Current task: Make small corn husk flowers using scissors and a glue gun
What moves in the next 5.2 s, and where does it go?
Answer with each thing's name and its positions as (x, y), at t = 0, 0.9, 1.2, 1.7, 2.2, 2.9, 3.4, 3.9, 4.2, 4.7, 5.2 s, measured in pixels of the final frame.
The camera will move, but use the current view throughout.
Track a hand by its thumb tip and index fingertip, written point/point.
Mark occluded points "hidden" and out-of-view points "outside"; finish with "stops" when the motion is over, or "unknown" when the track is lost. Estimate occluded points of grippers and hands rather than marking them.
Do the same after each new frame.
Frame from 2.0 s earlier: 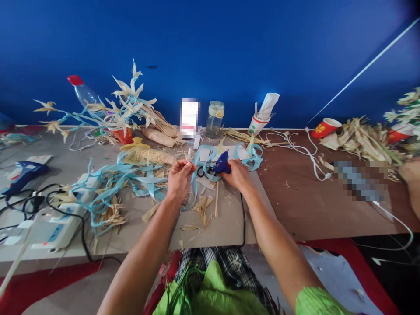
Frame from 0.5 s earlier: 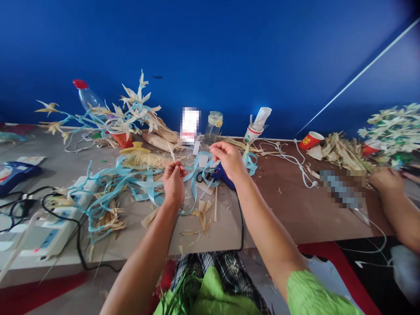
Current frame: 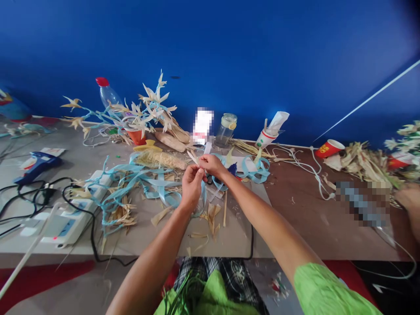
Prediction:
small corn husk flower sprig: (194, 158) (170, 158) (177, 155) (195, 159) (203, 159) (214, 163) (215, 165) (219, 168) (218, 166) (217, 166) (213, 163)
pale corn husk petal piece: (215, 192) (215, 192) (215, 192) (218, 185) (222, 176) (224, 175) (227, 176) (227, 175) (221, 178) hidden hidden
left hand: (204, 169)/(202, 170) (177, 162)/(179, 166) (190, 164)/(188, 165) (205, 170)/(203, 169) (208, 171)/(206, 172) (215, 175)/(214, 176) (217, 176)/(215, 176) (221, 179)/(219, 178) (219, 177)/(216, 177) (217, 176)/(216, 177) (216, 175)/(214, 175)
right hand: (200, 162)/(198, 166) (203, 147)/(200, 145) (214, 171)/(213, 174) (215, 186)/(215, 188) (223, 178)/(224, 178) (223, 179)/(225, 178) (230, 177)/(229, 170) (226, 172)/(224, 175) (222, 178)/(222, 183) (221, 180)/(221, 185) (221, 182)/(220, 188)

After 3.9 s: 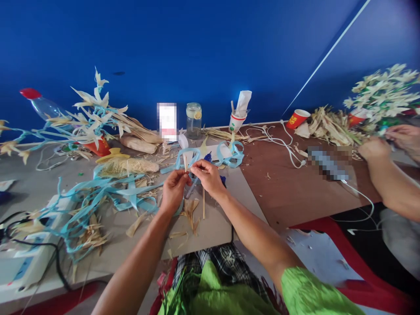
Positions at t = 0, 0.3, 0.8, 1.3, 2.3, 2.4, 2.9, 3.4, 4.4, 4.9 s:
small corn husk flower sprig: (186, 164) (184, 163) (182, 162) (176, 160) (189, 166) (181, 162) (173, 158) (184, 163) (186, 162) (178, 162)
pale corn husk petal piece: (196, 169) (190, 173) hidden hidden (189, 177) (193, 176) (205, 172) (197, 174) (198, 177) (198, 179)
left hand: (189, 175)/(188, 174) (186, 173)/(186, 174) (185, 173)/(185, 174) (183, 172)/(182, 172) (189, 176)/(188, 176) (184, 173)/(183, 174) (178, 170)/(178, 170) (186, 172)/(186, 173) (185, 173)/(186, 174) (182, 171)/(183, 172)
right hand: (192, 167)/(192, 170) (189, 174)/(191, 179) (188, 176)/(189, 181) (187, 178)/(188, 185) (187, 176)/(188, 182) (183, 182)/(184, 188) (213, 150)/(200, 166) (195, 169)/(196, 171) (184, 179)/(188, 182) (208, 152)/(200, 175)

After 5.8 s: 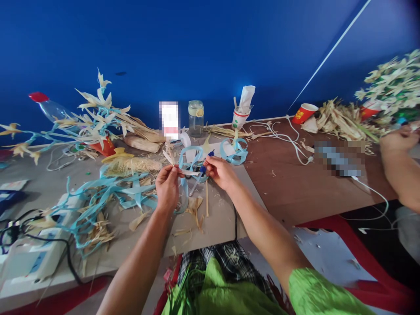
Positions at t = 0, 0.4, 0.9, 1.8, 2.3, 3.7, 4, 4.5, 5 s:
small corn husk flower sprig: (170, 158) (166, 158) (174, 155) (182, 160) (184, 162) (183, 161) (183, 161) (185, 161) (172, 158)
pale corn husk petal piece: (188, 173) (188, 178) (195, 164) (195, 166) (194, 165) (191, 162) (191, 162) (192, 162) (181, 160)
left hand: (178, 168)/(176, 167) (177, 168)/(175, 168) (182, 168)/(182, 167) (191, 171)/(189, 173) (194, 174)/(190, 174) (195, 173)/(192, 174) (194, 174)/(192, 175) (195, 173)/(193, 175) (184, 168)/(180, 170)
right hand: (206, 155)/(207, 163) (195, 168)/(194, 168) (195, 167)/(198, 169) (195, 167)/(197, 171) (195, 167)/(197, 170) (191, 170)/(196, 175) (191, 172)/(195, 176) (191, 170)/(195, 176) (214, 155)/(212, 158)

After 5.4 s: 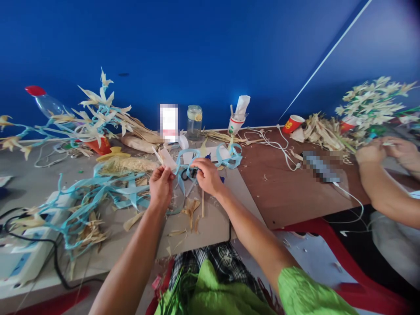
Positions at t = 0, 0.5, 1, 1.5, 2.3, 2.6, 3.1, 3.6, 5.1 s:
black-handled scissors: (189, 173) (189, 173) (189, 173) (189, 173) (202, 161) (193, 168) (191, 167) (186, 179) (182, 180)
right hand: (198, 170)/(190, 167) (188, 183)/(189, 182) (196, 177)/(200, 173) (223, 159)/(224, 154) (189, 168)/(194, 165) (193, 170)/(198, 163) (189, 180)/(187, 166) (181, 191)/(180, 184) (178, 192)/(178, 187)

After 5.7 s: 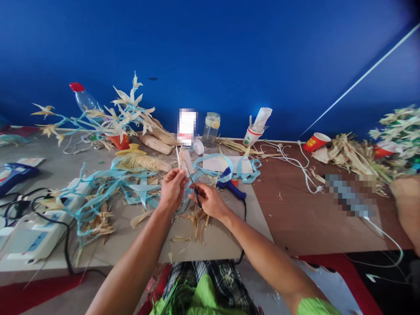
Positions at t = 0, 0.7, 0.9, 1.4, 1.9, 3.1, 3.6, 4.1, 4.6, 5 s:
black-handled scissors: (194, 186) (198, 184) (198, 184) (218, 171) (221, 170) (222, 181) (223, 183) (222, 186) (224, 186) (227, 196)
small corn husk flower sprig: (178, 159) (189, 162) (188, 162) (196, 166) hidden hidden hidden hidden hidden hidden
pale corn husk petal piece: (186, 162) (196, 166) (195, 166) (198, 168) hidden (196, 172) (197, 174) (197, 176) (191, 171) (192, 178)
left hand: (187, 170)/(183, 172) (194, 174)/(190, 177) (194, 174)/(190, 177) (197, 176)/(195, 177) (194, 178)/(197, 178) (181, 173)/(188, 170) (181, 174)/(188, 171) (181, 174)/(188, 173) (176, 170)/(182, 167) (178, 172)/(185, 172)
right hand: (188, 196)/(188, 189) (191, 191)/(189, 184) (192, 190)/(190, 184) (208, 176)/(211, 167) (211, 173)/(214, 165) (227, 195)/(215, 186) (225, 198)/(215, 188) (225, 200)/(215, 189) (231, 198)/(218, 192) (242, 208)/(223, 206)

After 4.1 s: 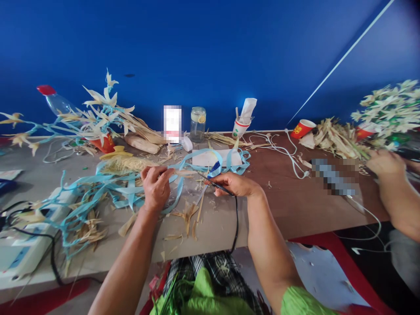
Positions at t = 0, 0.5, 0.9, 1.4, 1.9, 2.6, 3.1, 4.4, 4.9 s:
black-handled scissors: (210, 181) (211, 181) (214, 191) (212, 190) (213, 190) (213, 190) (213, 190) (217, 189) (205, 168)
left hand: (168, 174)/(175, 171) (161, 170)/(167, 166) (164, 171)/(171, 171) (165, 172)/(172, 173) (168, 173)/(175, 173) (169, 175)/(177, 174) (169, 175)/(177, 175) (166, 173)/(171, 172) (170, 173)/(175, 167)
right hand: (213, 195)/(203, 185) (218, 193)/(207, 188) (228, 201)/(211, 201) (226, 201)/(209, 200) (226, 199)/(210, 200) (226, 199)/(210, 200) (225, 198)/(211, 200) (232, 201)/(216, 201) (204, 173)/(196, 165)

